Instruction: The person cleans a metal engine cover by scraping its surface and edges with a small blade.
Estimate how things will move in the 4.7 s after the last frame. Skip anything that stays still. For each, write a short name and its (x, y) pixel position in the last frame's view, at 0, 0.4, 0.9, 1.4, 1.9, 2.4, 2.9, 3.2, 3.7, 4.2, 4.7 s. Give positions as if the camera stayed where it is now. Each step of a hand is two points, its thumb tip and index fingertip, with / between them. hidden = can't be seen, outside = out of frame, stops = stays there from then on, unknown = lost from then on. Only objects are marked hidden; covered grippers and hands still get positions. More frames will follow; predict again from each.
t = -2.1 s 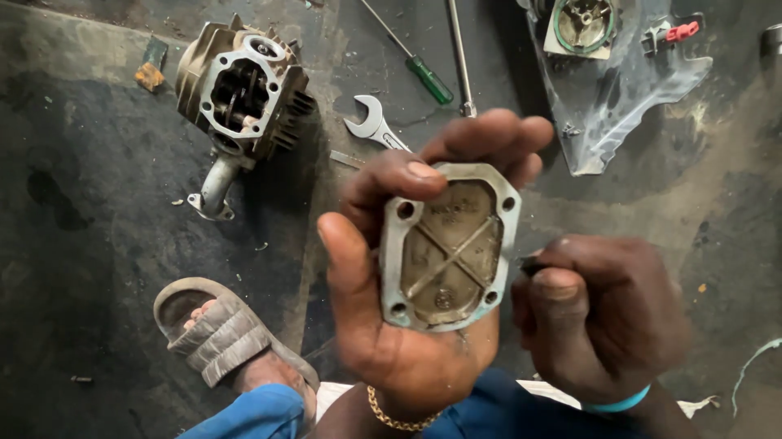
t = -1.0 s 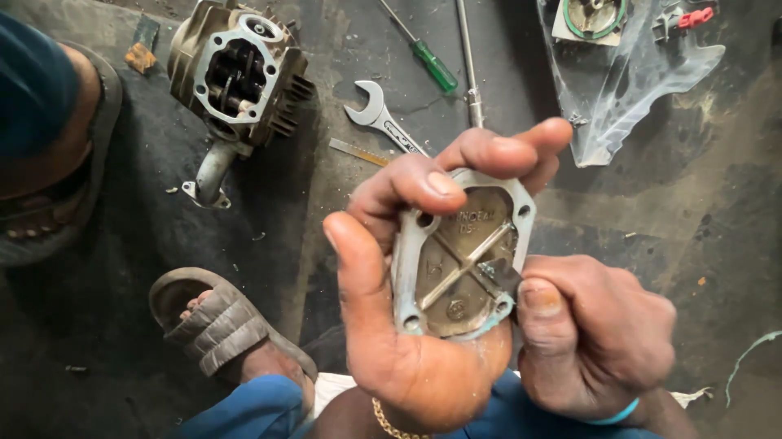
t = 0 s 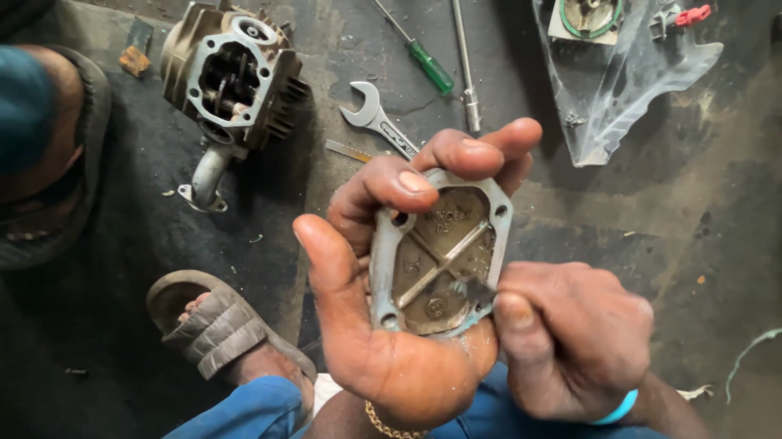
metal engine cover: (440, 254) (443, 257) (456, 256) (464, 278) (498, 306) (516, 302) (473, 288) (474, 286) (471, 280) (474, 285) (469, 289)
small scraping blade: (477, 291) hidden hidden hidden (678, 273) (604, 319) (540, 330) (560, 305) (563, 299) (574, 296) (555, 311)
left hand: (303, 232)/(428, 248) (288, 225)/(445, 232) (275, 229)/(467, 237) (261, 243)/(487, 223) (302, 216)/(520, 191) (332, 207)/(550, 210) (299, 192)/(502, 199) (300, 191)/(497, 197) (304, 188)/(492, 183) (312, 181)/(507, 185) (310, 183)/(508, 187)
right hand: (513, 284)/(503, 281) (523, 267)/(521, 275) (544, 278)/(530, 279) (556, 279)/(553, 294) (691, 270)/(707, 244) (621, 319)/(652, 306) (598, 327)/(585, 304) (579, 313)/(577, 304) (575, 306)/(589, 304) (591, 309)/(609, 299) (597, 318)/(592, 303)

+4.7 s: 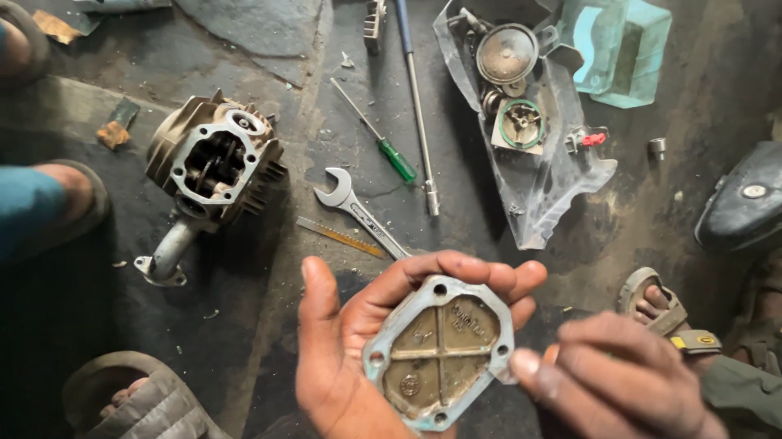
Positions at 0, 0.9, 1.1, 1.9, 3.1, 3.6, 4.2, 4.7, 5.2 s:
metal engine cover: (439, 354) (451, 319) (423, 319) (444, 321) (391, 355) (410, 337) (412, 332) stops
small scraping blade: (505, 372) (503, 303) (501, 305) (495, 309) (447, 385) (484, 341) (461, 394) (472, 385) (469, 395)
left hand: (298, 266)/(464, 269) (387, 261)/(455, 235) (340, 256)/(414, 254) (377, 264)/(438, 267) (260, 390)/(361, 351) (289, 289)/(388, 308) (321, 256)/(411, 285) (328, 249)/(417, 277) (337, 235)/(419, 267)
right hand: (537, 376)/(531, 361) (515, 319)/(539, 304) (465, 382)/(482, 359) (506, 308)/(532, 301) (475, 367)/(492, 358) (480, 356)/(505, 346) (479, 376)/(501, 369) (482, 369)/(508, 369) (490, 363)/(508, 370)

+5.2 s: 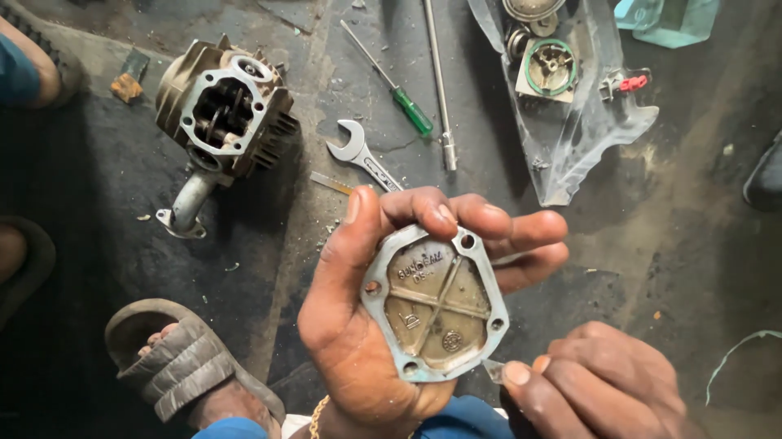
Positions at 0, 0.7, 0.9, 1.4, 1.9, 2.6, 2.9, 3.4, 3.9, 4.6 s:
metal engine cover: (435, 304) (437, 299) (437, 304) (462, 327) (484, 292) (504, 259) (512, 262) (480, 268) (490, 273) (489, 273)
small scraping blade: (494, 370) (494, 372) (507, 355) (504, 371) (483, 361) (521, 300) (539, 291) (514, 319) (510, 332) (496, 333)
left hand: (353, 196)/(445, 236) (357, 188)/(443, 220) (356, 193)/(441, 228) (361, 220)/(457, 250) (368, 183)/(485, 240) (417, 171)/(513, 230) (415, 163)/(513, 223) (387, 171)/(482, 198) (393, 186)/(491, 211) (388, 191)/(489, 214)
right hand: (519, 338)/(539, 348) (508, 358)/(528, 365) (513, 350)/(528, 360) (527, 355)/(552, 362) (516, 380)/(529, 350) (525, 337)/(557, 306) (535, 323)/(567, 305) (523, 324)/(551, 310) (525, 322)/(549, 312) (514, 337)/(530, 320)

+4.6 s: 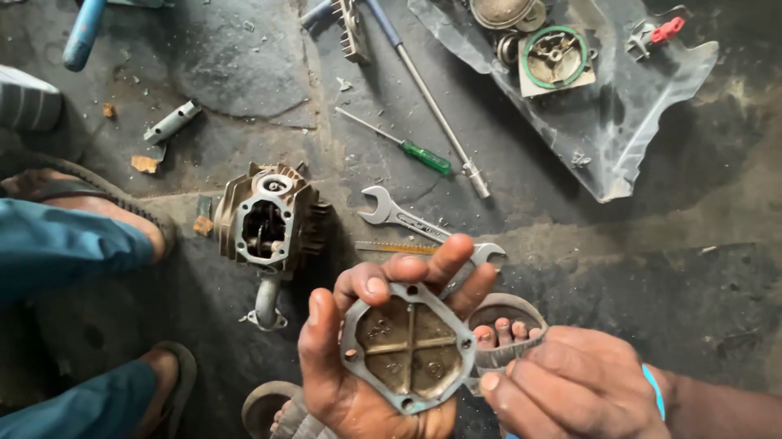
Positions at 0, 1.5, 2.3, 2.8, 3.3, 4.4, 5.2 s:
metal engine cover: (408, 346) (394, 349) (395, 348) (403, 345) (404, 326) (384, 309) (396, 319)
small scraping blade: (473, 385) (466, 380) (465, 369) (473, 352) (468, 360) (468, 310) (476, 301)
left hand: (313, 300)/(379, 303) (311, 293)/(366, 297) (309, 298)/(367, 298) (328, 278)/(384, 290) (335, 259)/(399, 277) (293, 308)/(360, 299) (317, 334)/(352, 307)
right hand: (499, 384)/(503, 366) (489, 380)/(495, 358) (492, 375)/(494, 359) (497, 349)/(497, 330) (490, 350)/(493, 332) (484, 319)/(490, 303) (492, 303)/(505, 288)

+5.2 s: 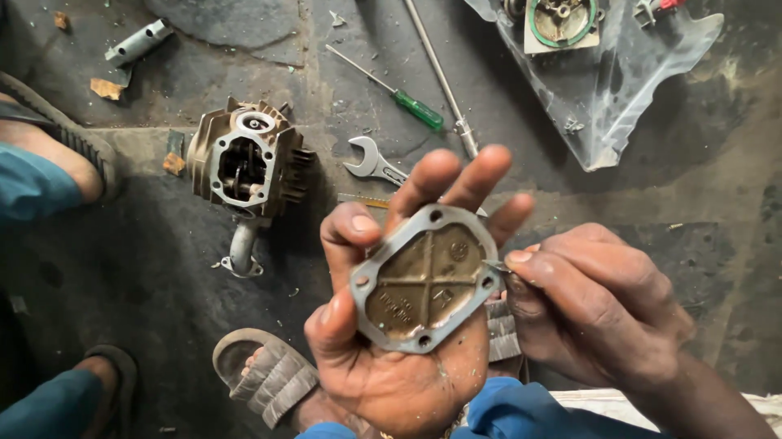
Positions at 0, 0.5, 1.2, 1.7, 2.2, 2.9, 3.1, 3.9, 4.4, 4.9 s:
metal engine cover: (426, 279) (414, 305) (404, 301) (403, 301) (402, 298) (407, 293) (404, 296) (395, 294) (399, 294) (413, 290)
small scraping blade: (496, 266) (490, 271) (482, 305) (477, 317) (470, 318) (490, 293) (478, 315) (463, 317) (460, 335) (750, 256)
left hand: (332, 288)/(375, 261) (320, 318)/(382, 310) (311, 292)/(378, 306) (312, 283)/(378, 298) (311, 282)/(378, 295) (322, 273)/(387, 287) (317, 282)/(382, 294) (310, 282)/(371, 291) (319, 274)/(379, 289) (296, 249)/(393, 188)
right hand: (511, 270)/(534, 255) (504, 294)/(521, 277) (502, 306)/(519, 293) (503, 318)/(518, 299) (501, 317)/(514, 300) (506, 306)/(526, 289) (498, 318)/(514, 301) (485, 314)/(492, 300) (506, 304)/(500, 306) (726, 346)/(725, 330)

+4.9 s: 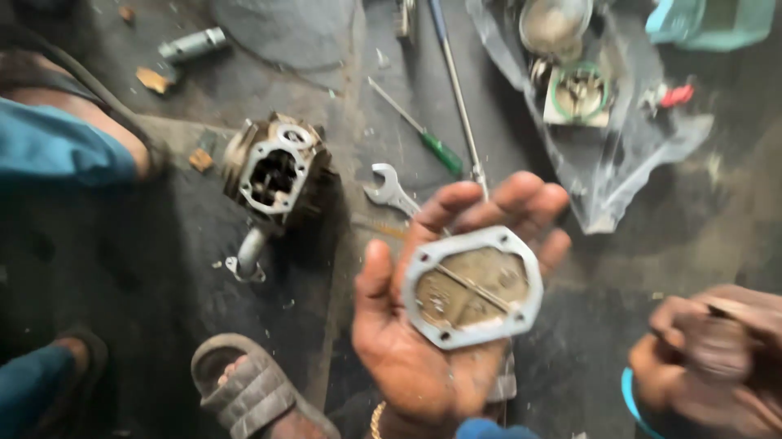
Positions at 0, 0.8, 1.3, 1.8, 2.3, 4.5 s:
metal engine cover: (472, 288) (528, 295) (514, 274) (464, 278) (458, 298) hidden
small scraping blade: (721, 312) (758, 314) (580, 290) (546, 310) (546, 307) hidden
left hand: (368, 242)/(466, 200) (417, 225)/(552, 175) (424, 210)/(520, 158) (400, 211)/(447, 243) (388, 211)/(455, 254) unknown
right hand: (700, 392)/(699, 377) (747, 316)/(725, 334) (589, 290)/(608, 291) (560, 310)/(561, 311) (555, 309)/(568, 308) outside

